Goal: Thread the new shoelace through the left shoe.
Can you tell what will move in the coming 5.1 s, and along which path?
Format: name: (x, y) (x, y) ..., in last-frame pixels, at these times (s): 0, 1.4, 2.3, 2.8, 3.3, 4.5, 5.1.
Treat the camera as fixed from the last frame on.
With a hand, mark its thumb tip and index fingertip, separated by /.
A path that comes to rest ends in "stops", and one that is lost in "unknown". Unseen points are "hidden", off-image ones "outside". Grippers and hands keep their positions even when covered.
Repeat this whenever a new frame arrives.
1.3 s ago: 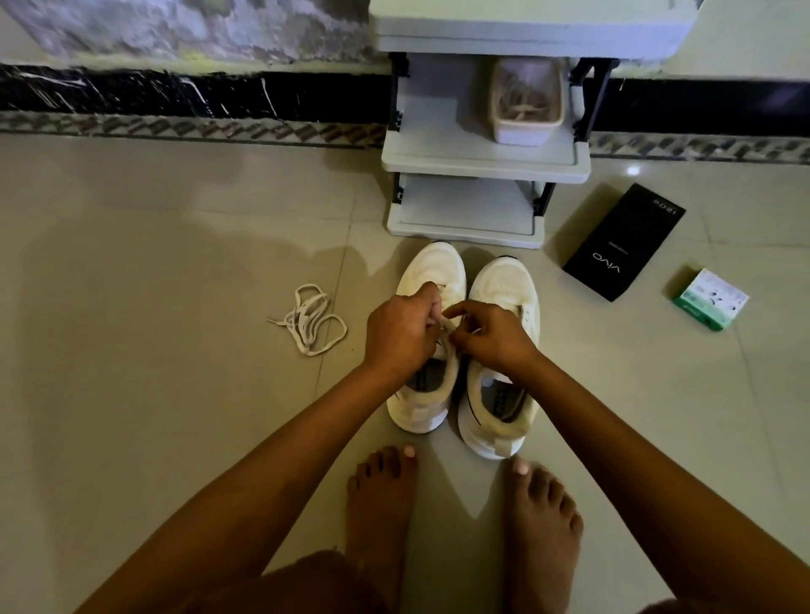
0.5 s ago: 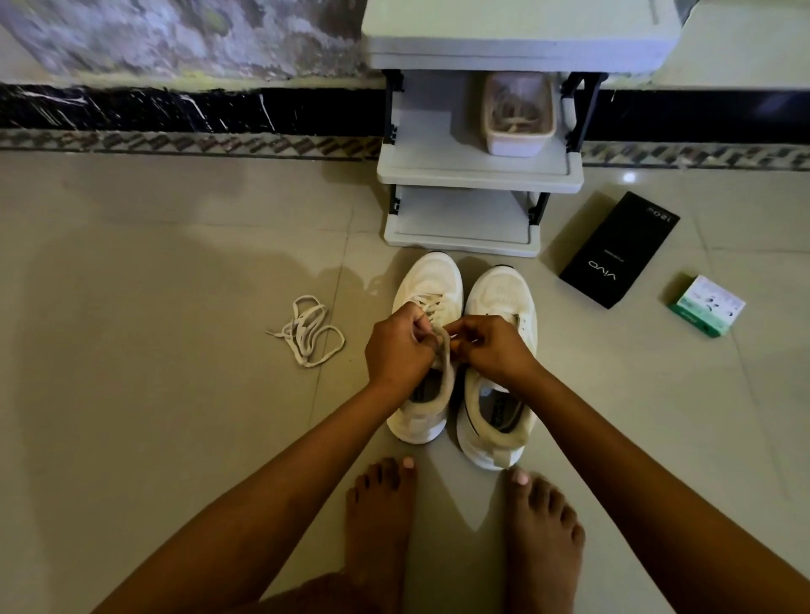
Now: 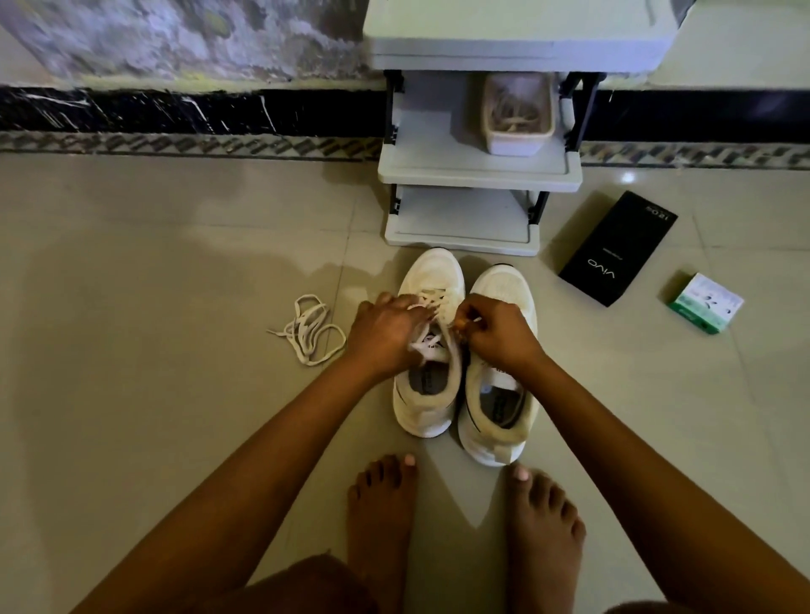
white shoelace: (434, 317) (437, 318) (442, 328) (455, 282) (441, 308) (421, 320) (420, 320)
left hand: (428, 351)/(431, 305) (431, 341)/(429, 312) (427, 349)/(416, 322) (452, 264)/(475, 277) (401, 272)/(412, 271) (409, 332)/(414, 330) (406, 333)/(413, 329)
right hand: (460, 319)/(457, 319) (453, 346)/(457, 354) (456, 293)/(452, 298) (491, 143)/(472, 162) (472, 309)/(481, 298) (419, 331)/(431, 347) (416, 329)/(420, 347)

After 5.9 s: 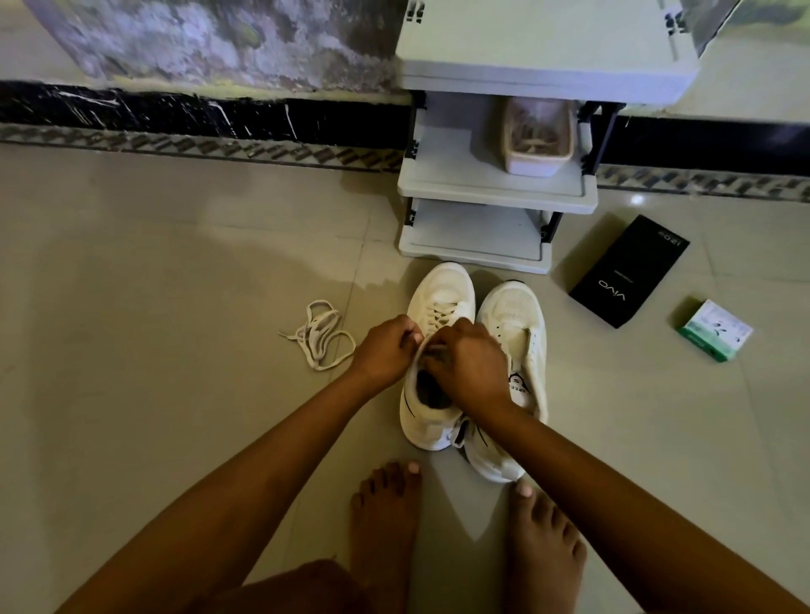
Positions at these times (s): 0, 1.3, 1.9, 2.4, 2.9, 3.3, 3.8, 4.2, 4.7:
white shoelace: (435, 319) (435, 331) (439, 330) (433, 329) (440, 328) (444, 334) (445, 334) (445, 334) (448, 319)
left hand: (417, 331)/(415, 338) (420, 335)/(410, 342) (442, 345)/(428, 328) (407, 336)/(404, 324) (427, 332)/(437, 326) (441, 352)/(444, 335) (442, 358)/(442, 355) (447, 355)/(438, 357) (449, 358)/(449, 335)
right hand: (426, 349)/(435, 338) (430, 355)/(441, 321) (444, 350)/(457, 353) (452, 345)/(462, 324) (454, 354)/(458, 356) (456, 349)/(459, 350) (457, 356)/(458, 350) (459, 360)/(454, 344) (456, 349)/(455, 343)

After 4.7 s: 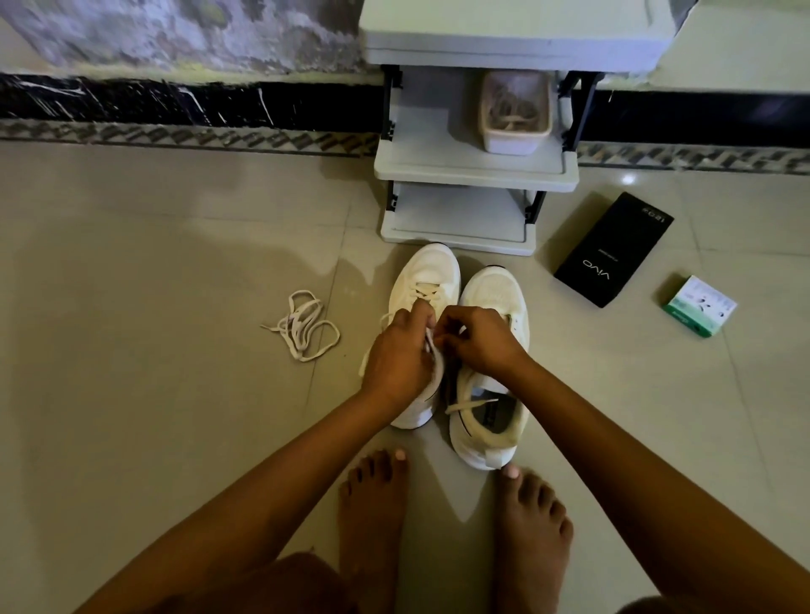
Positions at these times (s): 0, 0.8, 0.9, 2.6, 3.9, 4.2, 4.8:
white shoelace: (429, 304) (427, 310) (430, 311) (429, 317) (417, 322) (415, 320) (415, 313)
left hand: (431, 344)/(430, 320) (415, 358)/(427, 312) (414, 356)/(425, 311) (414, 298)/(428, 309) (408, 343)/(405, 334) (399, 344)/(402, 334) (395, 327)/(393, 330)
right hand: (438, 334)/(438, 329) (437, 326)/(444, 323) (442, 294)/(435, 306) (463, 261)/(458, 245) (412, 335)/(424, 343) (411, 336)/(419, 349) (410, 349)/(423, 319)

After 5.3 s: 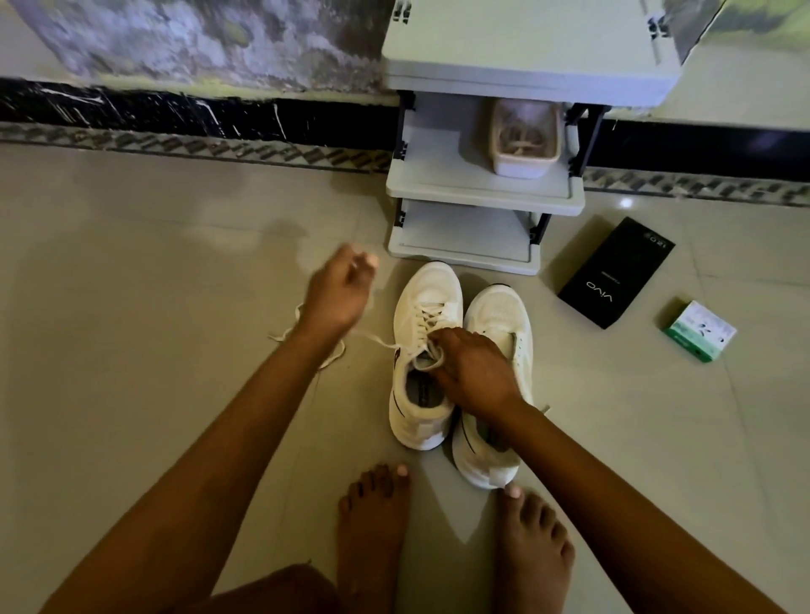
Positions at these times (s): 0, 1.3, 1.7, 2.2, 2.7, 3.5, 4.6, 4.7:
white shoelace: (413, 346) (429, 340) (437, 314) (434, 312) (434, 313) (422, 331) (420, 342) (421, 335)
left hand: (368, 254)/(373, 266) (410, 327)/(410, 310) (409, 184)/(421, 192) (419, 130)/(433, 129) (437, 134)/(450, 121) (412, 357)/(395, 345) (378, 270)/(399, 275) (377, 224)/(394, 227)
right hand: (424, 356)/(429, 334) (447, 364)/(451, 363) (505, 178)/(495, 205) (477, 158)/(487, 130) (462, 146)/(461, 141) (413, 365)/(426, 314) (458, 298)/(444, 303) (469, 259)/(452, 265)

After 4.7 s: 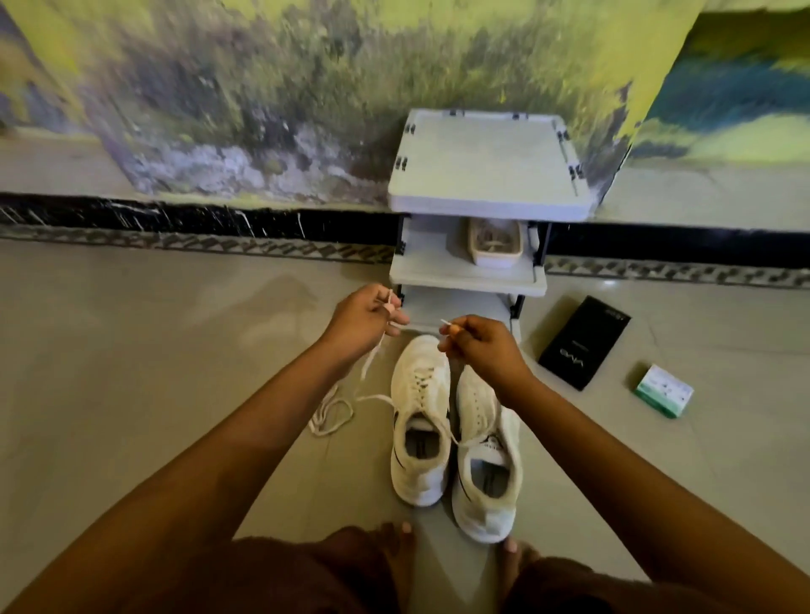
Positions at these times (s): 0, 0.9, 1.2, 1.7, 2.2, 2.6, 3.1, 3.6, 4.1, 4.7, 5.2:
white shoelace: (420, 390) (417, 353) (415, 347) (417, 350) (414, 375) (416, 370) (414, 368) (421, 357) (421, 338) (417, 398) (414, 404)
left hand: (385, 304)/(398, 306) (423, 245)/(425, 238) (420, 240)/(424, 233) (416, 243)/(420, 240) (410, 304)/(418, 295) (416, 312)/(425, 303) (400, 309)/(395, 306) (424, 336)/(429, 332) (368, 288)/(377, 288) (350, 380)/(341, 381) (412, 418)/(402, 402)
right hand: (456, 329)/(443, 334) (428, 246)/(426, 245) (428, 235)/(429, 240) (436, 248)/(440, 259) (420, 306)/(432, 291) (423, 314)/(425, 315) (411, 327)/(423, 326) (432, 318)/(443, 320) (457, 300)/(460, 305) (472, 390)/(481, 387) (417, 412)/(422, 394)

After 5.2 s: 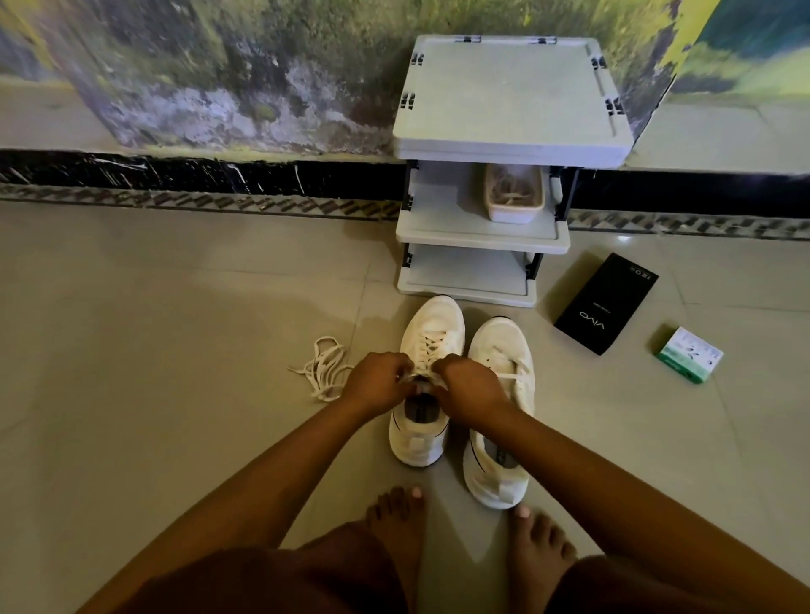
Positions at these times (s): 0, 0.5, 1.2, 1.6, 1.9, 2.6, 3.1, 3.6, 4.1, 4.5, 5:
left hand: (422, 386)/(411, 370) (410, 376)/(401, 380) (406, 331)/(416, 335) (418, 354)/(427, 337) (422, 365)/(425, 350) (417, 352)/(420, 353) (427, 369)/(434, 376) (436, 386)/(422, 351) (436, 379)/(439, 371) (404, 365)/(403, 364) (371, 381)/(372, 381)
right hand: (427, 381)/(432, 362) (446, 377)/(452, 377) (448, 336)/(442, 349) (435, 359)/(422, 358) (425, 356)/(438, 343) (425, 367)/(433, 367) (435, 364)/(441, 360) (435, 365)/(444, 360) (443, 362)/(443, 365) (453, 355)/(459, 368) (465, 371)/(474, 363)

